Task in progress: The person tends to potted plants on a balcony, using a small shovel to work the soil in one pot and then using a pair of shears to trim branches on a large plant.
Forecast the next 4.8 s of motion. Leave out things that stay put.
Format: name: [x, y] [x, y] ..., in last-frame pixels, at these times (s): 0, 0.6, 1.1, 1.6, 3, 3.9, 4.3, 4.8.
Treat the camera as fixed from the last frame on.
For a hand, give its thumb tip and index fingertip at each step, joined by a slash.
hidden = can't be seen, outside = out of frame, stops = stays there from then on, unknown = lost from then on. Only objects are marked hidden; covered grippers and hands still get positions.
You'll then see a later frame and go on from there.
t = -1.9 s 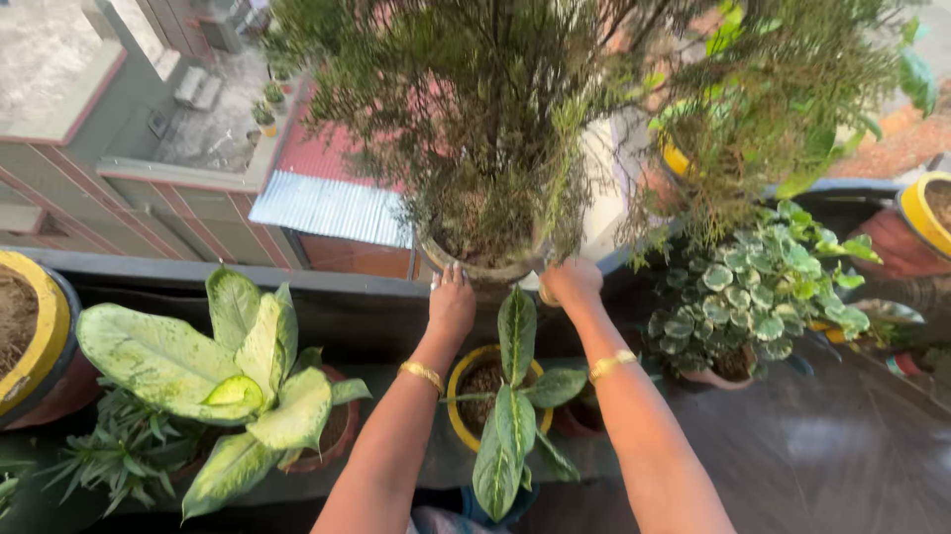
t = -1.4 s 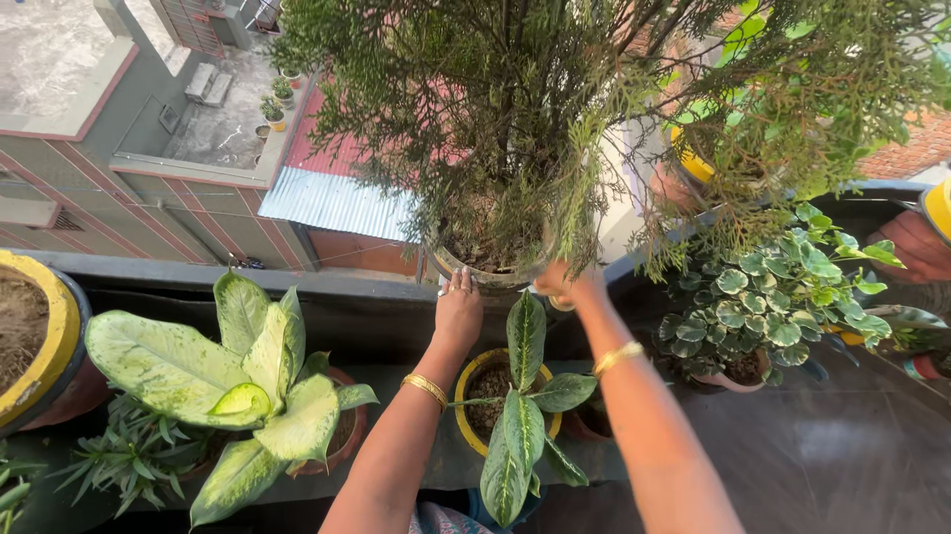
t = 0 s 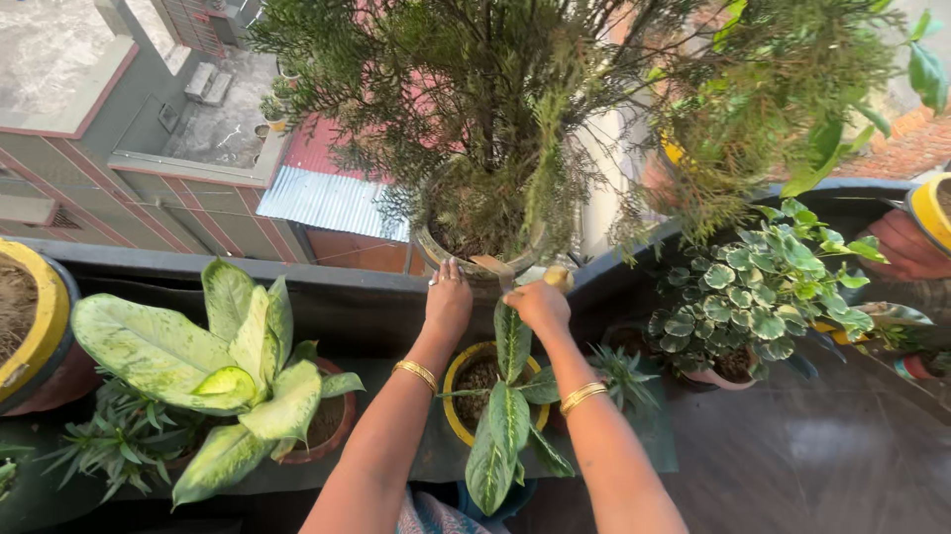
small rusty hand shovel: [501, 276] [518, 274] [488, 278] [500, 285] [511, 271] [538, 268] stops
right hand: [507, 298]/[516, 296] [526, 291]/[529, 293] [492, 300]/[498, 302] [504, 303]/[505, 302] [523, 295]/[545, 267] [551, 277]/[563, 284] [544, 293]/[545, 297] [545, 286]/[551, 286]

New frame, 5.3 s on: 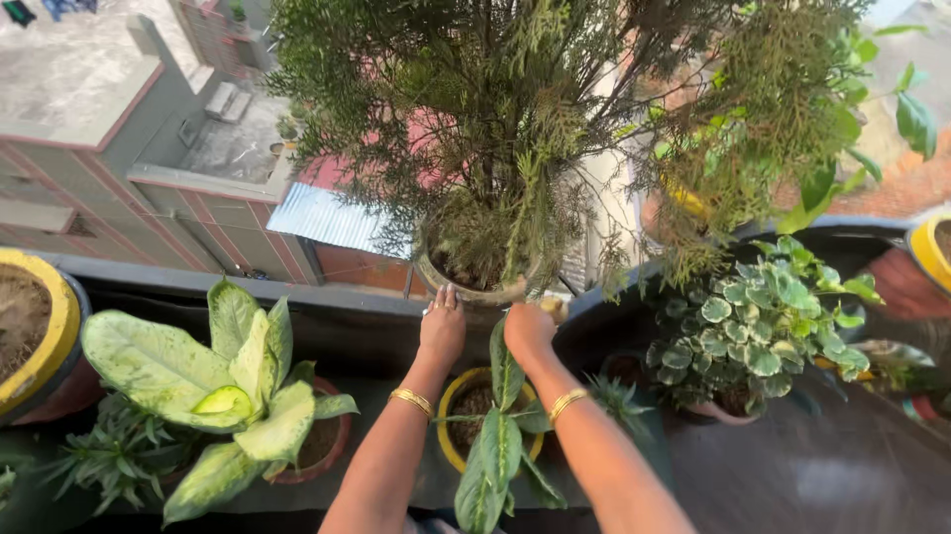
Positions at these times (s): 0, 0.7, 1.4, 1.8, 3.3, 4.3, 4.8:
small rusty hand shovel: [516, 292] [542, 257] [541, 270] [539, 247] [549, 252] [522, 230] [527, 237]
left hand: [455, 317]/[456, 290] [466, 311]/[459, 284] [473, 319]/[469, 293] stops
right hand: [520, 302]/[526, 306] [567, 269]/[564, 264] [555, 282]/[565, 274] [553, 253]/[553, 252] [573, 221]/[570, 212] [538, 244]/[541, 231] [528, 240]/[538, 224]

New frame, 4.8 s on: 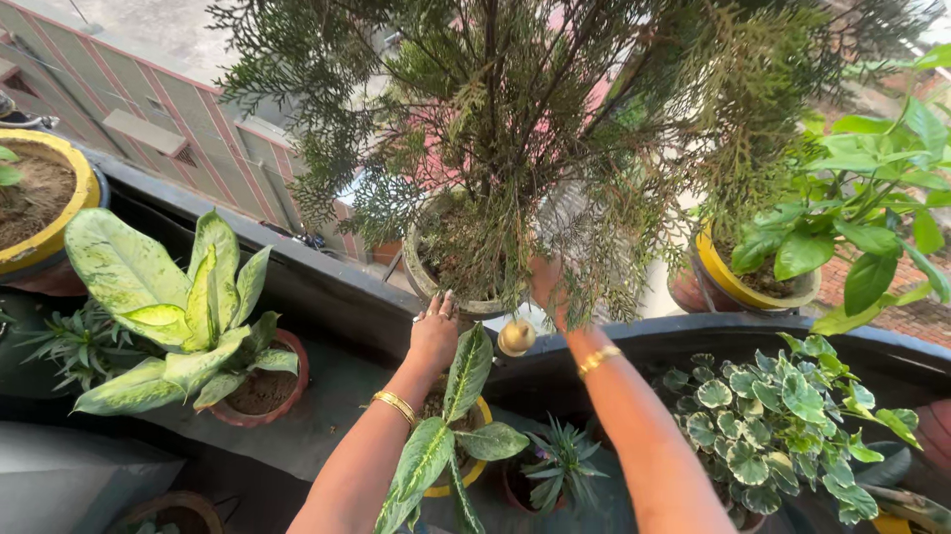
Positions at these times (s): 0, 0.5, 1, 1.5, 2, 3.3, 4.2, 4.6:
small rusty hand shovel: [532, 264] [530, 261] [556, 285] [530, 303] [567, 308] [563, 299] [527, 294] [514, 304]
right hand: [532, 267]/[548, 255] [531, 265]/[551, 247] [589, 252]/[557, 252] [534, 318]/[537, 298] [571, 278]/[561, 279] [557, 284]/[559, 283] [535, 293]/[542, 296] [521, 306]/[536, 306]

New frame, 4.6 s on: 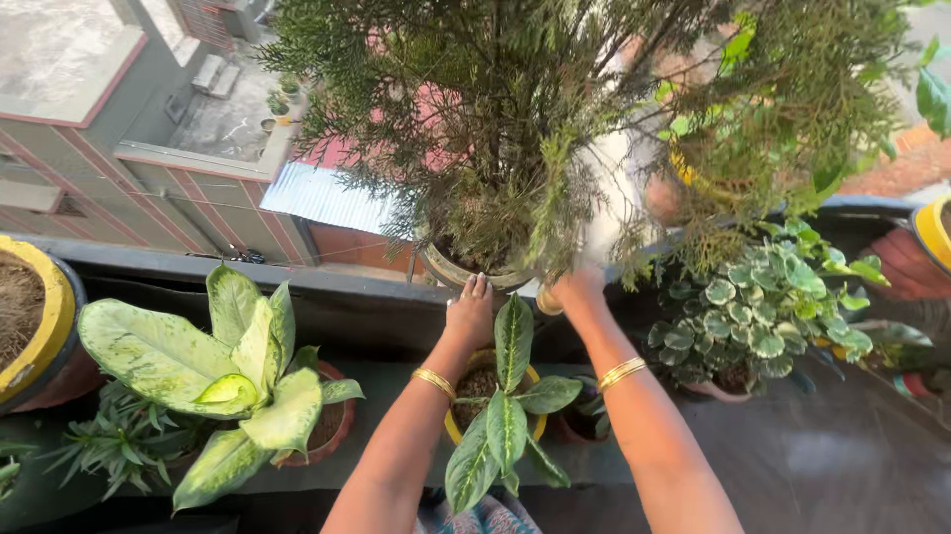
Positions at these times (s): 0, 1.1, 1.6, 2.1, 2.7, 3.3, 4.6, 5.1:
small rusty hand shovel: [541, 267] [500, 269] [499, 273] [504, 265] [500, 281] [509, 257] [487, 272] [498, 271]
left hand: [485, 316]/[485, 280] [464, 306]/[467, 273] [464, 306]/[466, 270] [463, 308]/[467, 272] [464, 307]/[467, 273] [460, 303]/[467, 269] [449, 298]/[449, 264] [449, 295]/[451, 263]
right hand: [549, 267]/[561, 263] [510, 292]/[518, 301] [512, 287]/[518, 287] [519, 290]/[526, 294] [505, 311]/[517, 307] [512, 287]/[515, 283] [491, 284]/[498, 283] [515, 286]/[520, 287]

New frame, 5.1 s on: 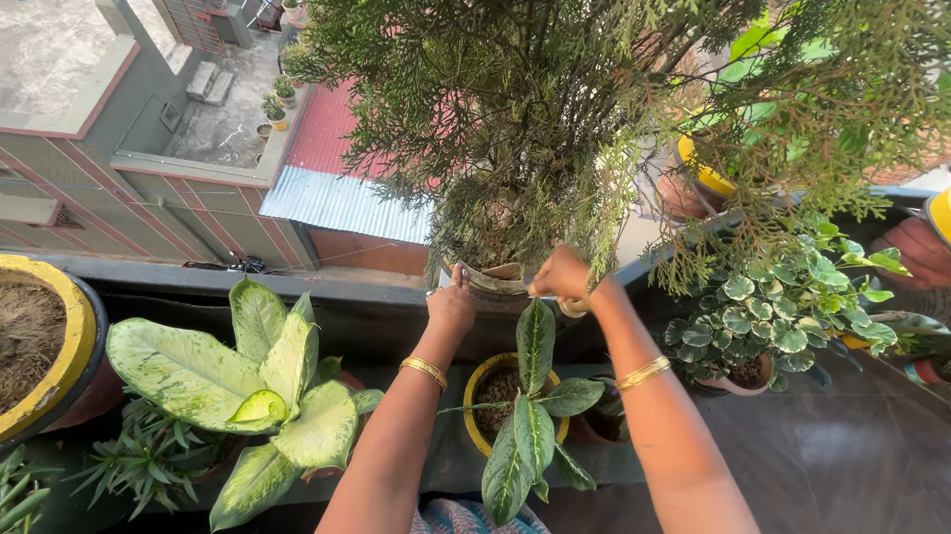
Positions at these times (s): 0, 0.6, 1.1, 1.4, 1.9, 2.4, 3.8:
small rusty hand shovel: [513, 276] [507, 270] [481, 276] [475, 277] [478, 269] [472, 274] [482, 252]
right hand: [531, 290]/[536, 290] [501, 303]/[504, 298] [491, 297]/[493, 296] [477, 301]/[480, 296] [480, 293]/[479, 295] [477, 282]/[483, 276] [477, 262]/[484, 256]

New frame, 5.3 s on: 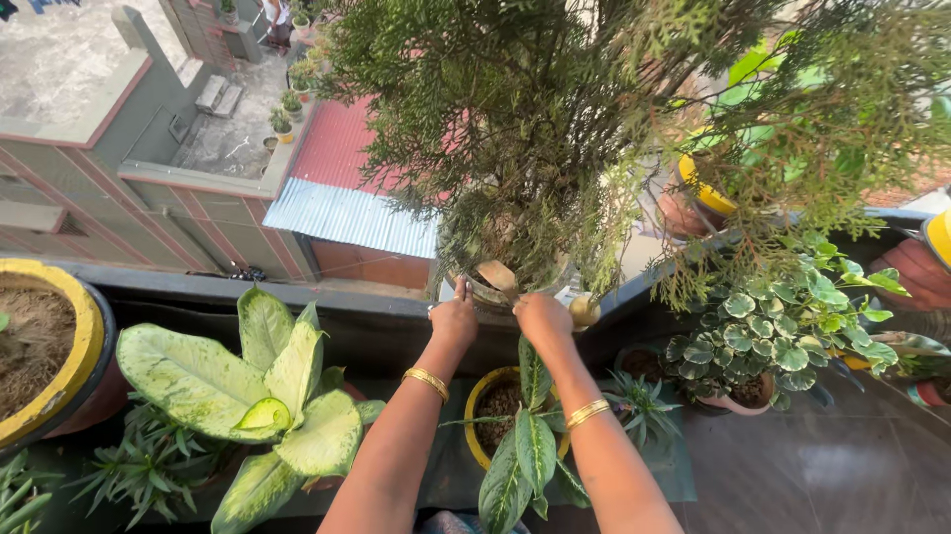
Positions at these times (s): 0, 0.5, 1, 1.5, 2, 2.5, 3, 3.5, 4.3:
small rusty hand shovel: [502, 282] [513, 284] [545, 295] [544, 300] [534, 295] [576, 290] [555, 254] [571, 262] [573, 266]
left hand: [465, 313]/[465, 281] [466, 312]/[468, 279] [480, 313]/[478, 282] [480, 310]/[477, 285] [480, 308]/[478, 284] [479, 312]/[479, 283] [500, 318]/[495, 288] [500, 333]/[492, 295] [504, 356]/[493, 292]
right hand: [517, 310]/[521, 312] [529, 312]/[537, 311] [555, 304]/[565, 302] [538, 317]/[543, 318] [543, 306]/[556, 307] [581, 300]/[587, 296] [566, 278]/[561, 264] [604, 283]/[606, 270] [602, 260]/[598, 249]

